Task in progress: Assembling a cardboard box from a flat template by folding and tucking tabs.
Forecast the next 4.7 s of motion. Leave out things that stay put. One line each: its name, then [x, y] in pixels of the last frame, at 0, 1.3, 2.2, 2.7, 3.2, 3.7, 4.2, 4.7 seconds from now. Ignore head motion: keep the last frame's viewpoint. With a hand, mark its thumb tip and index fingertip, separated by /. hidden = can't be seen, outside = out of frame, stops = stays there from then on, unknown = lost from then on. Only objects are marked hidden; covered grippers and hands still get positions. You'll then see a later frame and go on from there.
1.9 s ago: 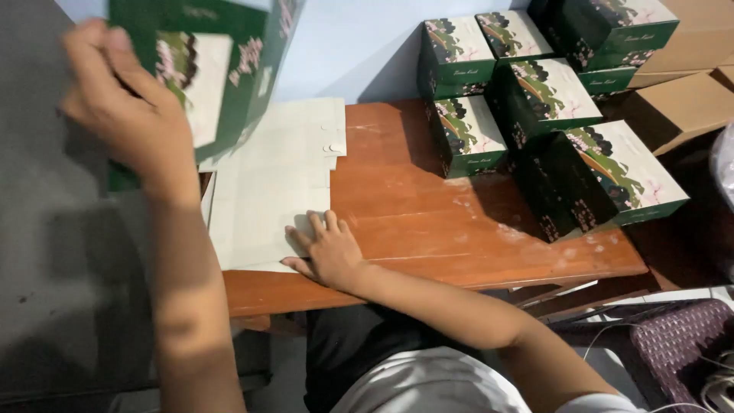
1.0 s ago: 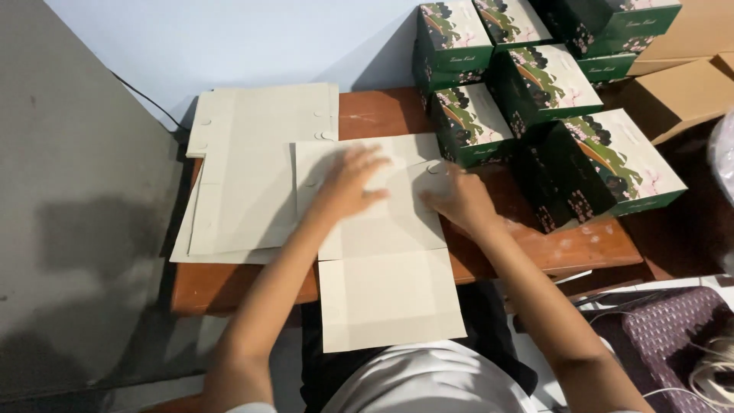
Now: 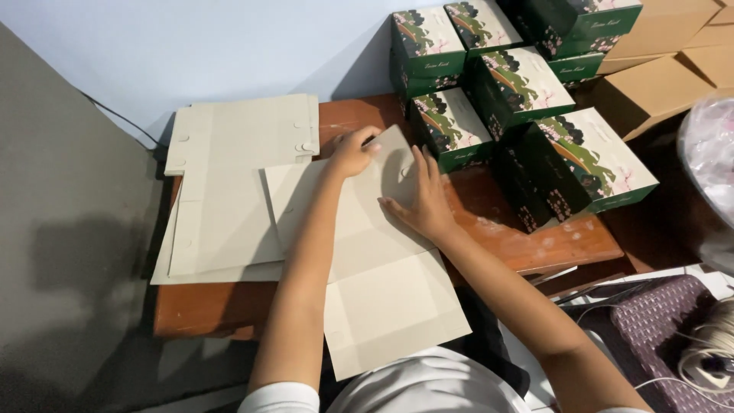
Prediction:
left hand: [382, 144]/[383, 132] [359, 179]/[355, 161] [321, 194]/[263, 174] [358, 194]/[332, 166] [350, 198]/[331, 165] [290, 176]/[291, 140] [387, 224]/[366, 166] [389, 230]/[380, 199]
right hand: [384, 203]/[415, 146] [363, 206]/[370, 149] [359, 184]/[374, 125] [384, 170]/[379, 149] [375, 167]/[384, 145] [400, 218]/[417, 173] [402, 209]/[425, 156] [394, 211]/[391, 166]

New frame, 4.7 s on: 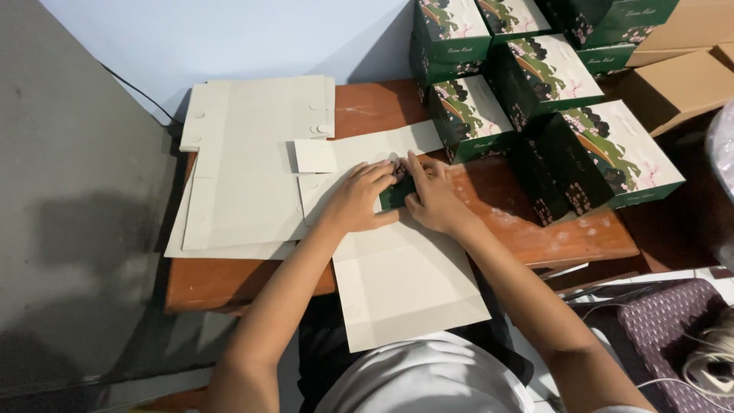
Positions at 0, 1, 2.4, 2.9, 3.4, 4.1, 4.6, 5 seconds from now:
green printed cardboard box template with pale inside: [395, 232] [394, 233] [392, 233] [392, 230] [390, 231] [385, 224] [384, 215] [385, 216]
left hand: [404, 217]/[396, 185] [399, 217]/[399, 174] [385, 234]/[357, 185] [373, 237]/[351, 194] [371, 235]/[360, 200] [410, 244]/[406, 200] [410, 233]/[413, 205] [410, 233]/[413, 204]
right hand: [410, 198]/[409, 152] [398, 206]/[400, 160] [388, 192]/[376, 164] [360, 192]/[358, 174] [362, 193]/[360, 174] [425, 235]/[439, 206] [406, 250]/[417, 194] [418, 275]/[430, 208]

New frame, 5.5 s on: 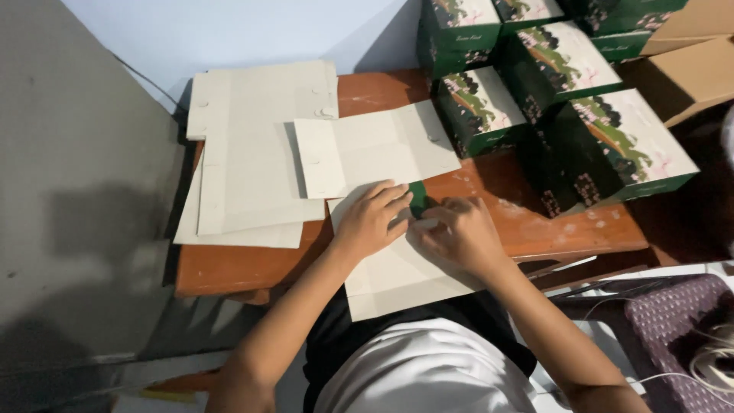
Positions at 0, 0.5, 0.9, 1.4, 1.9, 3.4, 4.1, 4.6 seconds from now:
left hand: [406, 221]/[411, 199] [382, 242]/[320, 212] [389, 236]/[370, 208] [387, 239]/[368, 223] [382, 236]/[358, 215] [420, 252]/[431, 224] [405, 257]/[389, 211] [397, 279]/[368, 232]
right hand: [420, 235]/[426, 217] [451, 205]/[460, 176] [447, 206]/[445, 186] [446, 205]/[444, 189] [444, 202]/[445, 189] [436, 291]/[448, 230] [437, 253]/[448, 206] [465, 245]/[455, 224]

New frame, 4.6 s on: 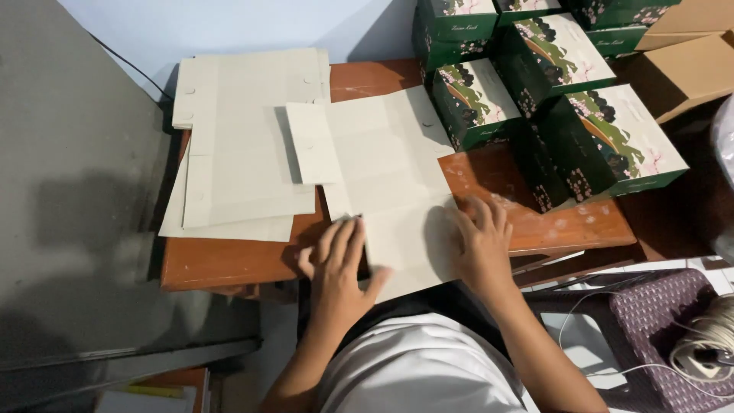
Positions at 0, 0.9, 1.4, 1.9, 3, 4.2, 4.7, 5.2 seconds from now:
green printed cardboard box template with pale inside: [385, 188] [389, 194] [389, 195] [375, 176] [347, 138] [354, 133] stops
left hand: [392, 271]/[363, 223] [390, 307]/[377, 261] [350, 203]/[326, 196] [292, 131]/[276, 118] [404, 206]/[412, 171] [406, 210]/[408, 180] [381, 226]/[367, 197] [347, 214]/[339, 192]
right hand: [460, 238]/[450, 216] [375, 247]/[359, 227] [375, 245]/[361, 229] [373, 248]/[364, 222] [405, 224]/[406, 181] [415, 201]/[416, 166] [422, 195]/[436, 157] [427, 199]/[423, 183]

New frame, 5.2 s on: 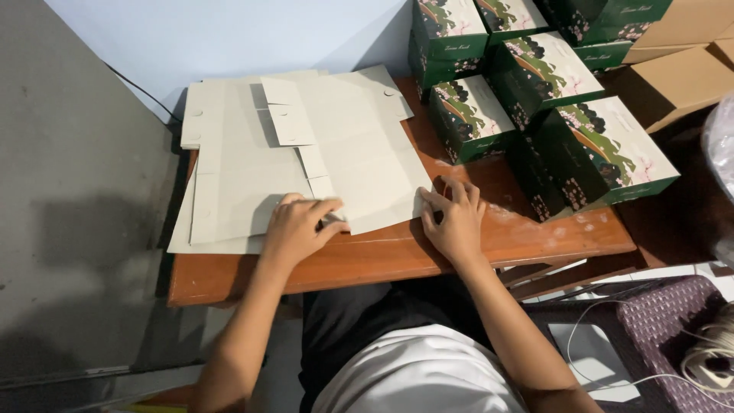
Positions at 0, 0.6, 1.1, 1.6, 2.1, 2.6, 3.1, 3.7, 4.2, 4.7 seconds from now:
green printed cardboard box template with pale inside: [353, 151] [356, 155] [353, 158] [356, 153] [365, 159] [365, 160] [367, 164] [372, 186] stops
left hand: [350, 227]/[341, 206] [361, 254]/[352, 227] [366, 246]/[347, 216] [353, 232]/[340, 226] [379, 253]/[373, 231] [363, 268]/[349, 240] [369, 238]/[355, 228] [386, 241]/[388, 231] [388, 270]/[385, 238] [355, 270]/[352, 253]
right hand: [427, 211]/[423, 196] [425, 211]/[421, 198] [416, 224]/[422, 199] [415, 210]/[425, 207] [386, 252]/[374, 233] [438, 239]/[430, 225] [422, 229]/[421, 219] [410, 194]/[413, 165] [392, 261]/[389, 235] [433, 252]/[433, 227]

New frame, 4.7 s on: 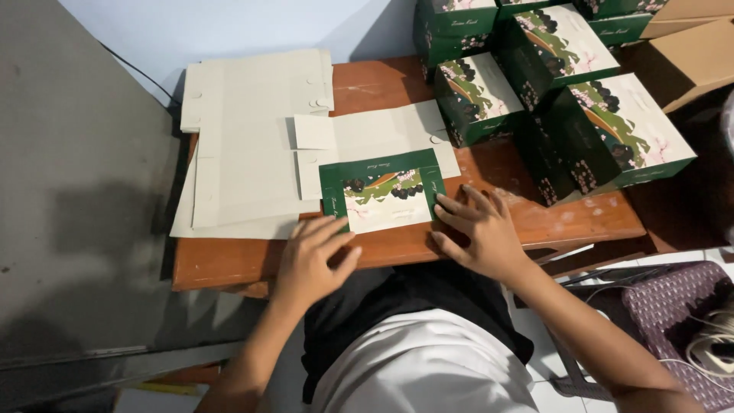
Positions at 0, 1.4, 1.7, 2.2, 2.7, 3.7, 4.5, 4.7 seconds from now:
green printed cardboard box template with pale inside: [378, 170] [376, 144] [369, 153] [369, 153] [369, 153] [375, 170] [393, 211] [396, 219]
left hand: [357, 253]/[354, 236] [354, 197]/[334, 219] [350, 199]/[301, 155] [396, 228]/[383, 194] [367, 234]/[357, 203] [295, 162]/[263, 135] [364, 156]/[359, 120] [369, 159]/[382, 145]
right hand: [437, 235]/[437, 210] [430, 144]/[441, 145] [421, 132]/[433, 123] [393, 206]/[386, 178] [435, 200]/[421, 177] [432, 208]/[450, 127] [450, 252]/[436, 235] [475, 203]/[433, 189]

